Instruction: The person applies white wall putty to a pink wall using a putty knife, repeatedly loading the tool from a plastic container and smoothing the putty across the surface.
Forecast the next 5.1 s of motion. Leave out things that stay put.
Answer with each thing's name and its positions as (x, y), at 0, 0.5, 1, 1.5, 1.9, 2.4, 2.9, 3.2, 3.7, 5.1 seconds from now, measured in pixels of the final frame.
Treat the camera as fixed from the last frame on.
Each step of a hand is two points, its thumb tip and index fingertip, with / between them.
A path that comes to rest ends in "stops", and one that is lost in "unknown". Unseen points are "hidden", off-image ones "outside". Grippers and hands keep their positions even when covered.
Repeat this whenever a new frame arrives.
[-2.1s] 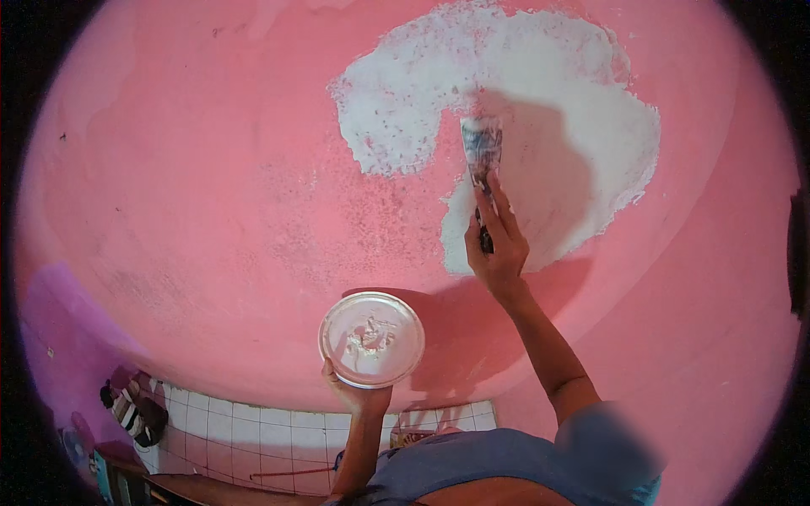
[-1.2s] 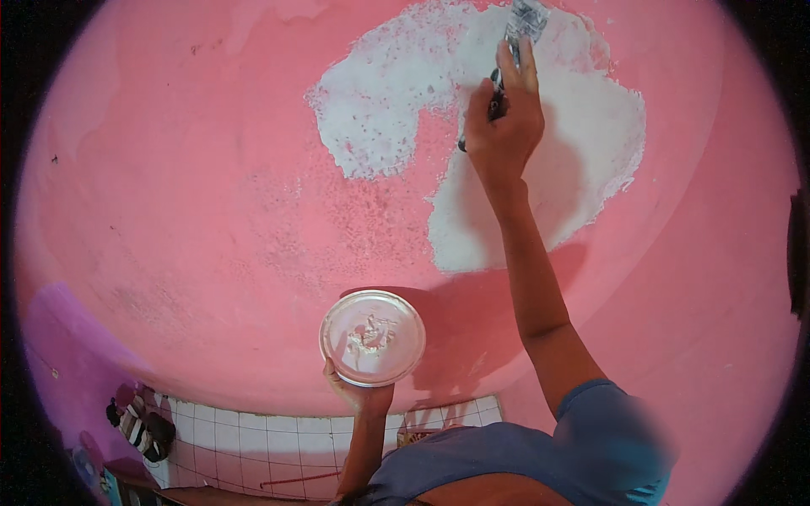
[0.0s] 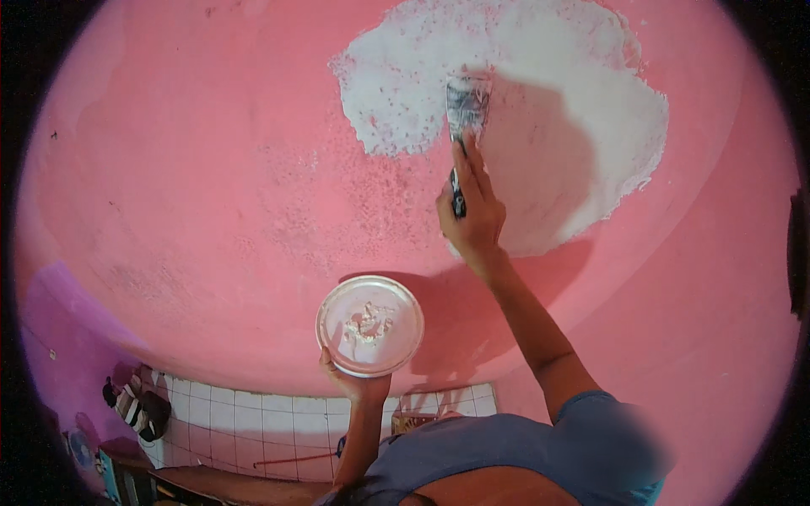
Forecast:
metal putty knife with black handle: (464, 137) (429, 94) (437, 193) (441, 153) (442, 59) (439, 80) (456, 123) (457, 118) (421, 69) (416, 157)
right hand: (456, 187)/(458, 147) (436, 148)/(426, 100) (449, 231)/(434, 199) (455, 195)/(438, 163) (452, 114)/(442, 64) (453, 124)/(435, 81) (468, 165)/(451, 131) (472, 163)/(455, 130) (442, 123)/(421, 80) (434, 193)/(413, 166)

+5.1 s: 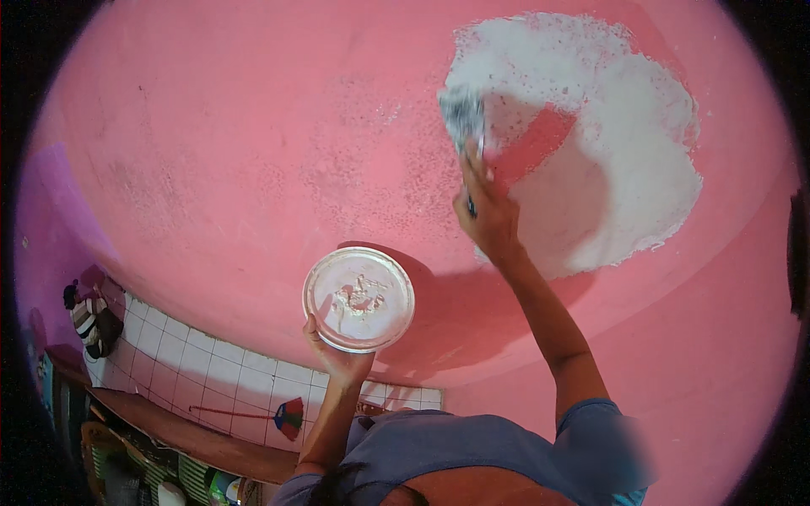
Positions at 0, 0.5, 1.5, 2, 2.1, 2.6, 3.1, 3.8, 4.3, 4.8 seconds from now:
metal putty knife with black handle: (467, 148) (473, 131) (484, 150) (492, 93) (485, 92) (508, 79) (484, 133) (486, 89) (486, 148) (430, 324)
right hand: (471, 189)/(464, 156) (475, 177)/(470, 141) (472, 190)/(479, 157) (478, 141)/(483, 98) (470, 144)/(474, 102) (493, 125)/(503, 82) (473, 176)/(473, 141) (474, 138)/(475, 97) (469, 191)/(477, 156) (438, 350)/(430, 316)

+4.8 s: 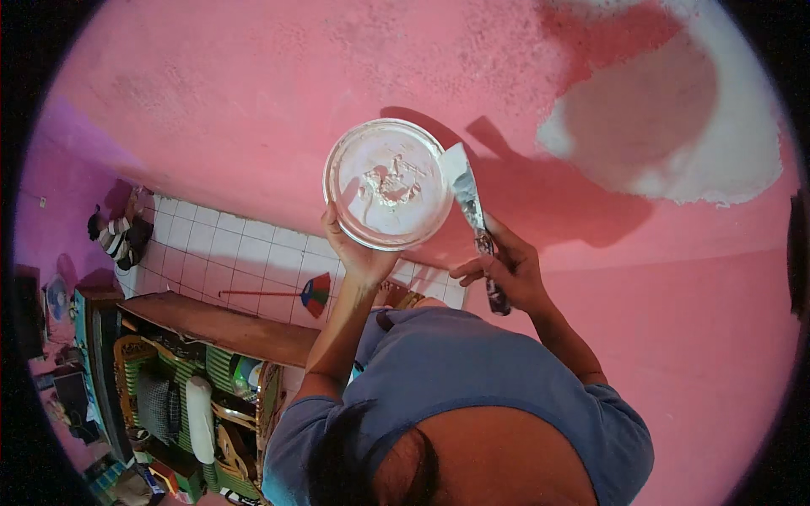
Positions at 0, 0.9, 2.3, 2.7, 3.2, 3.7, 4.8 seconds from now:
round white plastic lid with putty: (389, 183) (394, 192) (392, 183) (394, 185) (402, 187) hidden (411, 186)
metal putty knife with black handle: (476, 221) (506, 184) (520, 221) (518, 217) (504, 248) (506, 254) (512, 245)
left hand: (323, 203)/(362, 171) (319, 182)/(371, 169) (333, 215)/(367, 177) (334, 211)/(372, 175) (330, 208)/(368, 171) unknown
right hand: (481, 258)/(476, 212) (539, 211)/(526, 182) (543, 241)/(528, 209) (536, 246)/(522, 214) (522, 276)/(508, 252) (523, 281)/(511, 258) (524, 274)/(518, 251)

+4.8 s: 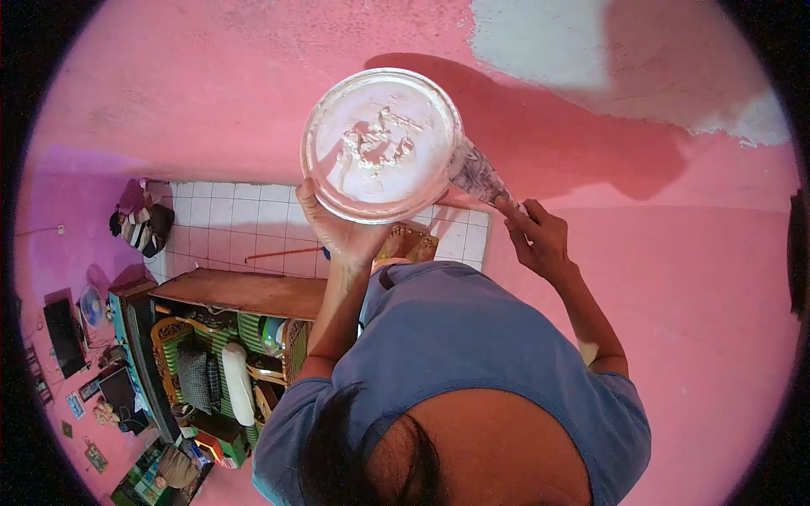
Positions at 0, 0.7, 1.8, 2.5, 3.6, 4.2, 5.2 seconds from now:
metal putty knife with black handle: (497, 192) (492, 197) (507, 173) (486, 208) (511, 177) (507, 179) (501, 186)
left hand: (298, 185)/(347, 134) (298, 182)/(348, 133) (316, 195)/(354, 141) (329, 178)/(365, 131) (349, 205)/(371, 149) (373, 202)/(390, 152) (364, 190)/(381, 144)
right hand: (514, 222)/(502, 198) (508, 227)/(501, 195) (537, 192)/(518, 158) (513, 216)/(494, 193) (533, 187)/(517, 166) (525, 195)/(515, 166) (520, 202)/(509, 177)

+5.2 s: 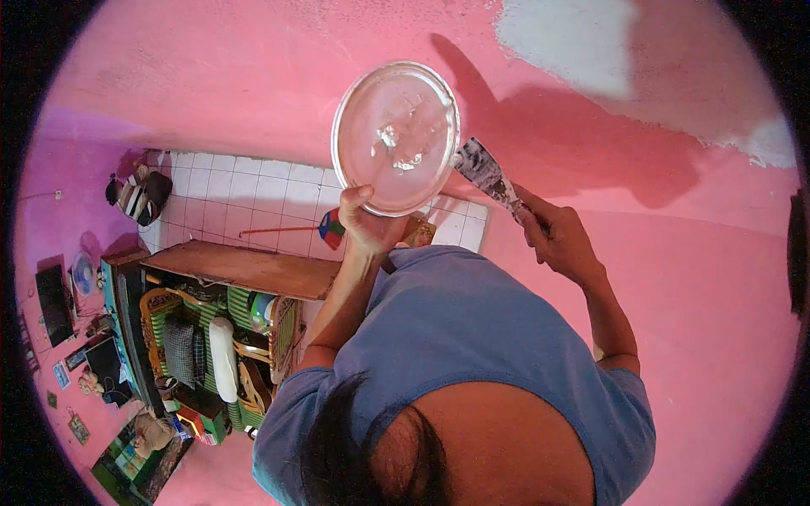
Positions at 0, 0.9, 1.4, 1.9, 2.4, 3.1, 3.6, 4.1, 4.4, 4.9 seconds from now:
round white plastic lid with putty: (395, 139) (392, 143) (406, 147) (421, 159) (419, 159) hidden hidden (412, 174) (417, 171) (417, 168)
metal putty knife with black handle: (504, 194) (509, 211) (495, 230) (487, 235) (514, 204) (515, 200) (525, 198) (516, 184) (514, 201) (508, 210)
left hand: (361, 188)/(383, 138) (350, 192)/(375, 136) (368, 184)/(396, 135) stops
right hand: (521, 212)/(513, 185) (533, 224)/(517, 201) (517, 237)/(498, 221) (512, 250)/(498, 221) (536, 221)/(520, 197) (537, 217)/(525, 190) (548, 211)/(535, 187) (540, 200)/(529, 169) (538, 207)/(522, 185) (523, 217)/(510, 198)

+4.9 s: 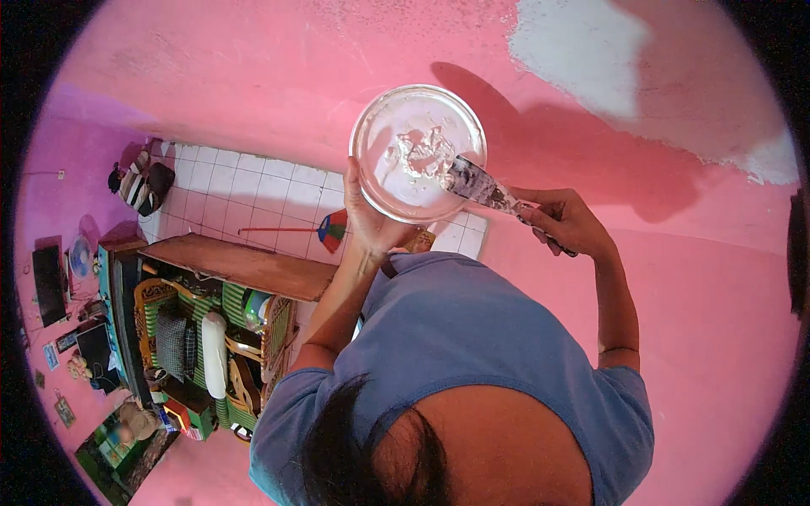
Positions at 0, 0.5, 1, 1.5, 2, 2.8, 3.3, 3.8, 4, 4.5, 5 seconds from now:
round white plastic lid with putty: (418, 154) (439, 163) (440, 168) (464, 207) (443, 182) (438, 174) (431, 161) stops
metal putty knife with black handle: (506, 202) (500, 202) (522, 197) (521, 190) (530, 178) (511, 171) (480, 165) (482, 182) (479, 182) (495, 164) (491, 160)
left hand: (344, 158)/(398, 128) (371, 169)/(422, 141) (368, 166)/(417, 139) (423, 153)/(460, 159) (379, 152)/(429, 149) (358, 150)/(423, 141) (366, 155)/(414, 134) (363, 158)/(405, 134) (376, 162)/(416, 140) (369, 165)/(409, 137) (369, 164)/(410, 138)
right hand: (521, 210)/(509, 192) (516, 209)/(502, 190) (540, 208)/(529, 190) (540, 194)/(521, 177) (558, 187)/(537, 171) (532, 190)/(517, 168) (507, 204)/(487, 173) (505, 213)/(490, 189) (501, 211)/(485, 188) (526, 190)/(507, 169) (513, 188)/(498, 160)

